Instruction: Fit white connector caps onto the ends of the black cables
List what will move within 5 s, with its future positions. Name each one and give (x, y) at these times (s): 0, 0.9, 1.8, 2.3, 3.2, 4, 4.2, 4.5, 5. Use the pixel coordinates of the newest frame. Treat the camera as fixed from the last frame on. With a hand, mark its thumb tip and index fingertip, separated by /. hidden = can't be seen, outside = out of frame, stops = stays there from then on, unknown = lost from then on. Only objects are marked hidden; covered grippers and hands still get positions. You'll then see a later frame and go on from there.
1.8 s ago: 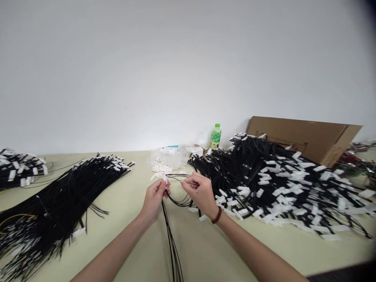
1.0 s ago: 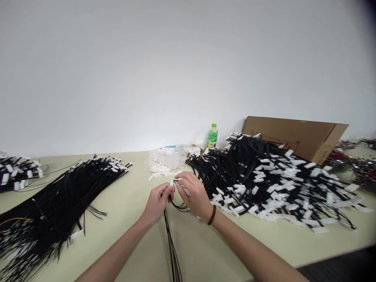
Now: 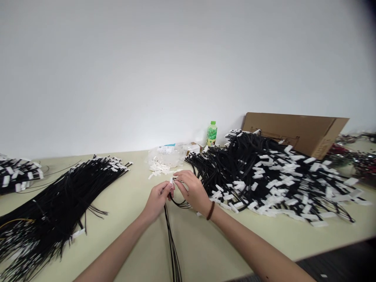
left hand: (174, 183)/(174, 193) (150, 175)/(152, 176) (158, 175)/(159, 178) (157, 176)/(160, 179) (161, 176)/(163, 182) (164, 176)/(166, 182) (164, 177)/(165, 183) (165, 177)/(165, 182) (168, 179)/(170, 186)
right hand: (178, 182)/(174, 185) (166, 201)/(157, 201) (169, 196)/(160, 195) (169, 197)/(161, 197) (198, 161)/(194, 157) (179, 181)/(175, 182) (179, 181)/(175, 182) (179, 181)/(174, 182) (176, 185)/(172, 186)

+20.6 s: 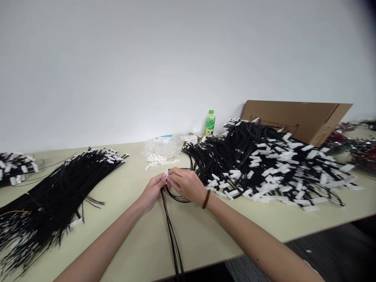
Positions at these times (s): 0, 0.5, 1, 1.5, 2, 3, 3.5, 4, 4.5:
bunch of thin black cables with a white connector: (163, 197) (164, 198) (159, 191) (158, 189) (159, 191) (159, 191) (160, 192) (163, 194) (161, 191)
left hand: (169, 174)/(170, 185) (172, 175)/(172, 186) (163, 168)/(163, 177) (161, 168)/(162, 180) (164, 170)/(165, 182) (163, 170)/(165, 181) (161, 167)/(162, 174) (163, 167)/(163, 175) (159, 166)/(160, 173)
right hand: (169, 179)/(170, 184) (169, 180)/(166, 181) (175, 169)/(174, 172) (172, 171)/(173, 173) (172, 174)/(171, 177) (173, 174)/(170, 177) (164, 188)/(160, 187) (162, 188)/(161, 189) (167, 178)/(163, 180)

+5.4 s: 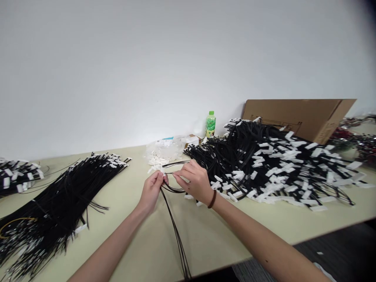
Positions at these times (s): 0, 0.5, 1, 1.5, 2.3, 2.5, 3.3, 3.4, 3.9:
bunch of thin black cables with a white connector: (163, 193) (163, 193) (160, 198) (158, 205) (163, 195) (164, 197) (162, 194) (160, 193) (158, 194)
left hand: (163, 172)/(166, 182) (162, 172)/(166, 182) (163, 174)/(164, 183) (164, 178)/(167, 184) (162, 171)/(163, 177) stops
right hand: (175, 174)/(175, 178) (175, 176)/(176, 180) (175, 175)/(176, 180) (172, 177)/(171, 181) (168, 186)/(165, 187) (166, 191)/(164, 194) (170, 179)/(166, 181) (179, 166)/(176, 169) (200, 149)/(198, 150)

